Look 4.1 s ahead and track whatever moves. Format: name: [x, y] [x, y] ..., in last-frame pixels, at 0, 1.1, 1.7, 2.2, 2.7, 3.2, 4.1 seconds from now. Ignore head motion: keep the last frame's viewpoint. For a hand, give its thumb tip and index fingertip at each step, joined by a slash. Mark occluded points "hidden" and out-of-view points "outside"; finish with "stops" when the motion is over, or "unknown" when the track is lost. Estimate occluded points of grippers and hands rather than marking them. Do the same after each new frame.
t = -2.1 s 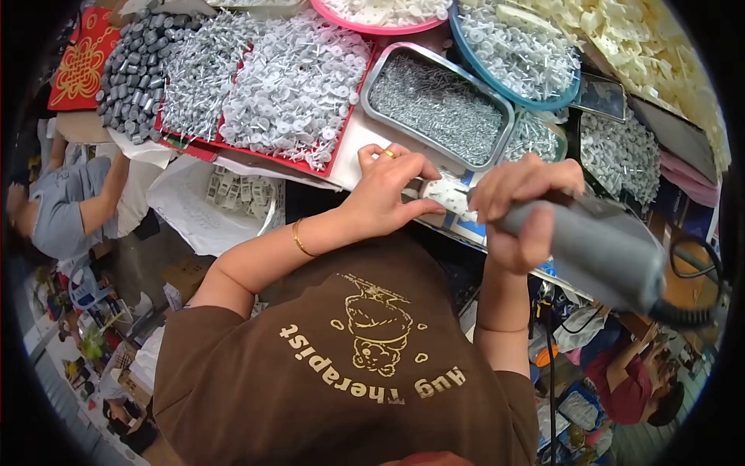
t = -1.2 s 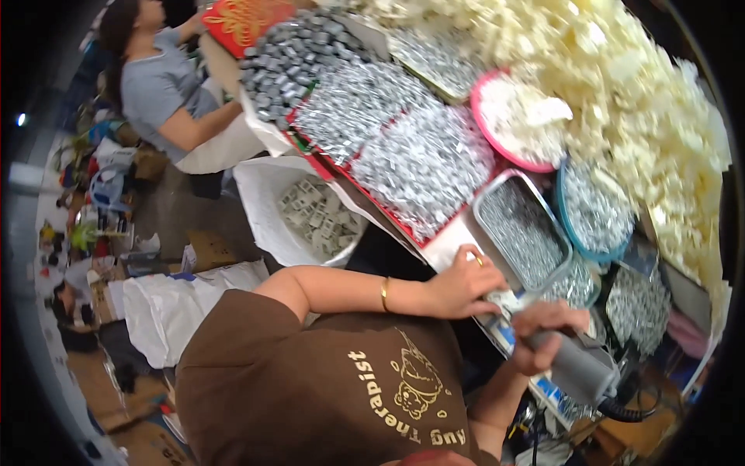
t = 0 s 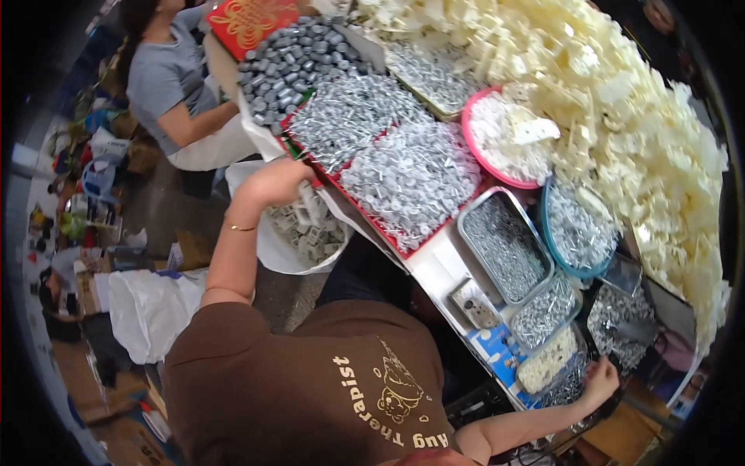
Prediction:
white plastic gearbox base: [534, 132] [534, 115] [482, 314] [484, 322] [483, 323] [483, 318] [479, 319]
thin metal axle with gear: hidden hidden [556, 347] [510, 328] [507, 331] [498, 332] [481, 333]
left hand: [291, 191]/[314, 181] [530, 138]/[525, 101] [471, 322]/[484, 307] [470, 324]/[481, 319] [467, 327]/[478, 321] [470, 323]/[474, 315] [450, 192]/[453, 188]
right hand: [605, 357]/[599, 360] [579, 385]/[579, 387] [558, 345]/[564, 334] [511, 336]/[510, 323] [510, 338]/[509, 326] [495, 336]/[498, 327] [563, 337]/[560, 340]

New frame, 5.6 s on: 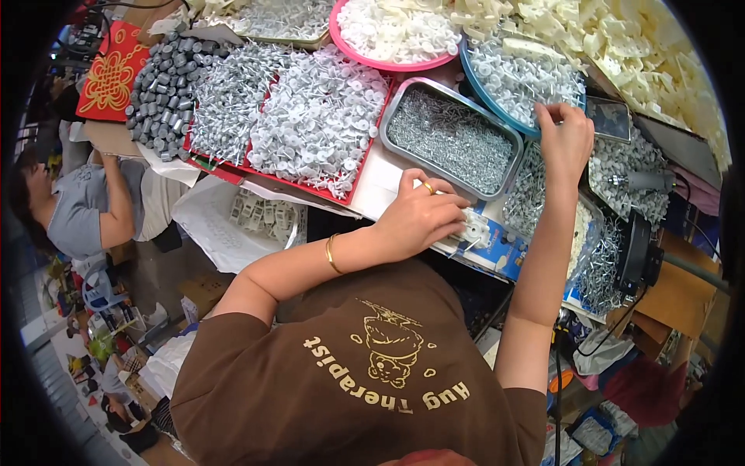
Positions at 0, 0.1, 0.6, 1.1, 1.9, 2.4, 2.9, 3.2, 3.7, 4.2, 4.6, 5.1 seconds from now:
small white gear on shaft: hidden hidden [553, 111] [475, 172] hidden hidden hidden hidden hidden hidden hidden hidden
small white plastic gear: hidden hidden hidden hidden hidden hidden hidden [301, 20] [445, 166] hidden hidden hidden
left hand: [459, 228]/[459, 220] [451, 189]/[451, 184] [365, 32]/[360, 25] [439, 161]/[443, 158] [452, 218]/[450, 210] [458, 227]/[459, 213] [297, 17]/[292, 8] [301, 27]/[304, 20] [429, 169]/[438, 156] [440, 234]/[444, 231] [443, 231]/[440, 224] [328, 116]/[331, 109]
right hand: [539, 107]/[551, 113] [540, 107]/[550, 115] [550, 113]/[553, 117] [484, 170]/[483, 170] [461, 139]/[468, 139] [466, 146]/[473, 148] [478, 158]/[481, 155] [499, 175]/[501, 169] [463, 170]/[455, 162] [484, 199]/[492, 193] [459, 228]/[459, 210] [484, 215]/[490, 193]

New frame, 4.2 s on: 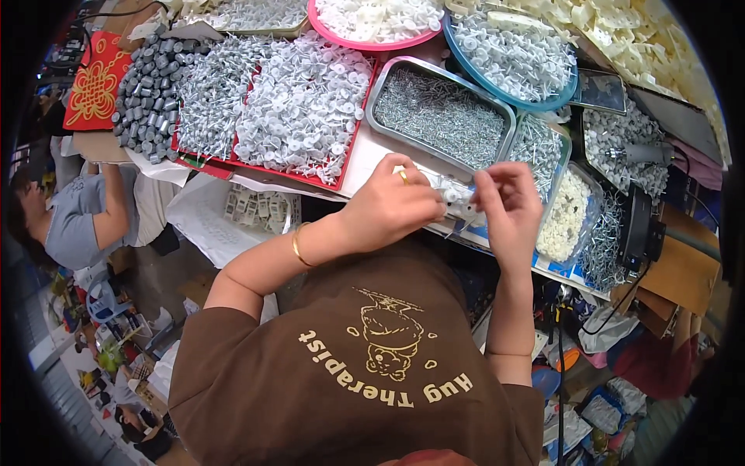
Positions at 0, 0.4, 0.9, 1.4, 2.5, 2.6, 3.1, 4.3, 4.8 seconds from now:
left hand: [434, 216]/[438, 212] [437, 213]/[434, 205] [311, 104]/[313, 97] [215, 86]/[209, 82] [227, 74]/[223, 70] [240, 73]/[238, 67] [418, 192]/[426, 186] [300, 108]/[293, 103] [166, 131]/[162, 128]
right hand: [477, 177]/[485, 170] [454, 209]/[452, 191] [478, 194]/[482, 170] [585, 151]/[588, 144] [463, 223]/[468, 218] [462, 221]/[466, 217] [456, 209]/[463, 203] [576, 118]/[577, 112] [565, 123]/[566, 116]

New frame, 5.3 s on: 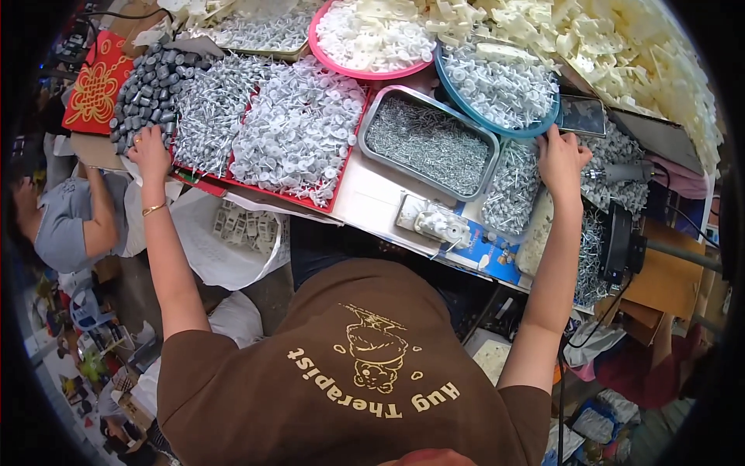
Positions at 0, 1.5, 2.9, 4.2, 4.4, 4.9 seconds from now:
white plastic gearbox cover with holes: hidden [578, 202] [503, 233] [441, 223] stops
left hand: [157, 147]/[156, 129] [242, 115]/[245, 101] [459, 259]/[463, 227] [414, 225]/[414, 215] [414, 231]/[416, 212] [428, 241]/[430, 212]
right hand: [539, 140]/[544, 132] [561, 215]/[586, 193] [485, 226]/[492, 224] [440, 236]/[455, 211] [437, 239]/[447, 212] [453, 244]/[461, 217]

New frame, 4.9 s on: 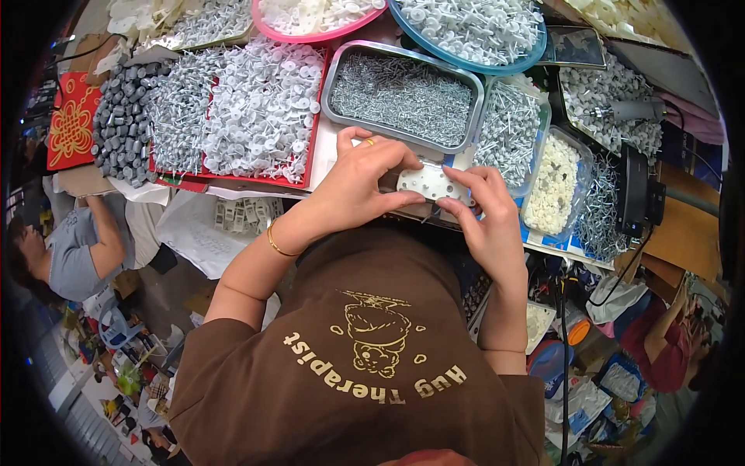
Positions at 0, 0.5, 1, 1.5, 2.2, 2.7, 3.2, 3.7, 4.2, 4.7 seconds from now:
left hand: [416, 205]/[413, 172] [421, 204]/[434, 167] [421, 203]/[421, 164] [418, 206]/[415, 172] [405, 201]/[423, 168] [408, 199]/[419, 168] [421, 198]/[415, 169] [416, 200]/[413, 168] [408, 195]/[423, 170] [398, 115]/[392, 112]
right hand: [446, 205]/[451, 173] [449, 202]/[451, 172] [449, 204]/[450, 171] [453, 202]/[453, 171] [451, 201]/[454, 170] [454, 203]/[464, 179] [425, 220]/[439, 212] [473, 194]/[473, 188] [551, 201]/[556, 201] [557, 200]/[561, 201]

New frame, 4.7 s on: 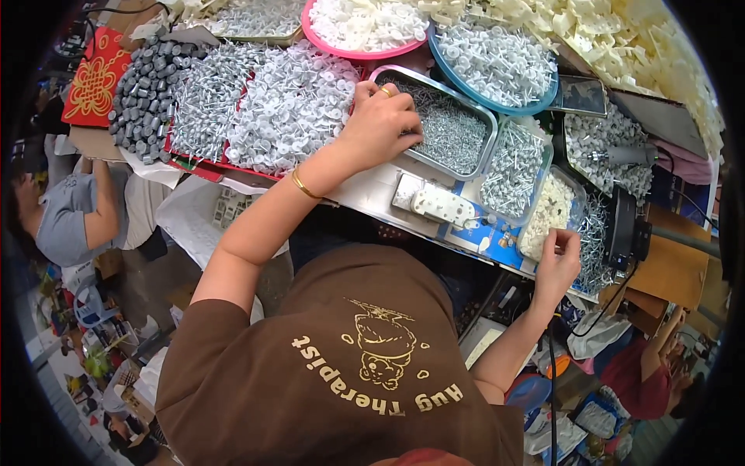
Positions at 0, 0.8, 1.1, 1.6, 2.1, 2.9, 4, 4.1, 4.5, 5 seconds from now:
gray electric screwdriver: [629, 155] [629, 155] [629, 155] [629, 155] [629, 155] [629, 155] [629, 155] [629, 155] [634, 156] [658, 195]
left hand: [417, 140]/[412, 135] [419, 187]/[418, 185] [431, 144]/[429, 136] [431, 139]/[427, 138] [415, 204]/[414, 198] [442, 147]/[436, 142] [441, 228]/[451, 213] [434, 192]/[447, 181] [436, 151]/[431, 148] [438, 144]/[434, 141]
right hand: [550, 232]/[554, 234] [469, 228]/[478, 222] [465, 232]/[468, 223] [463, 153]/[470, 150] [470, 185]/[474, 178] [471, 155]/[477, 154] [481, 203]/[484, 207] [512, 193]/[509, 195] [616, 142]/[646, 155] [664, 172]/[659, 168]

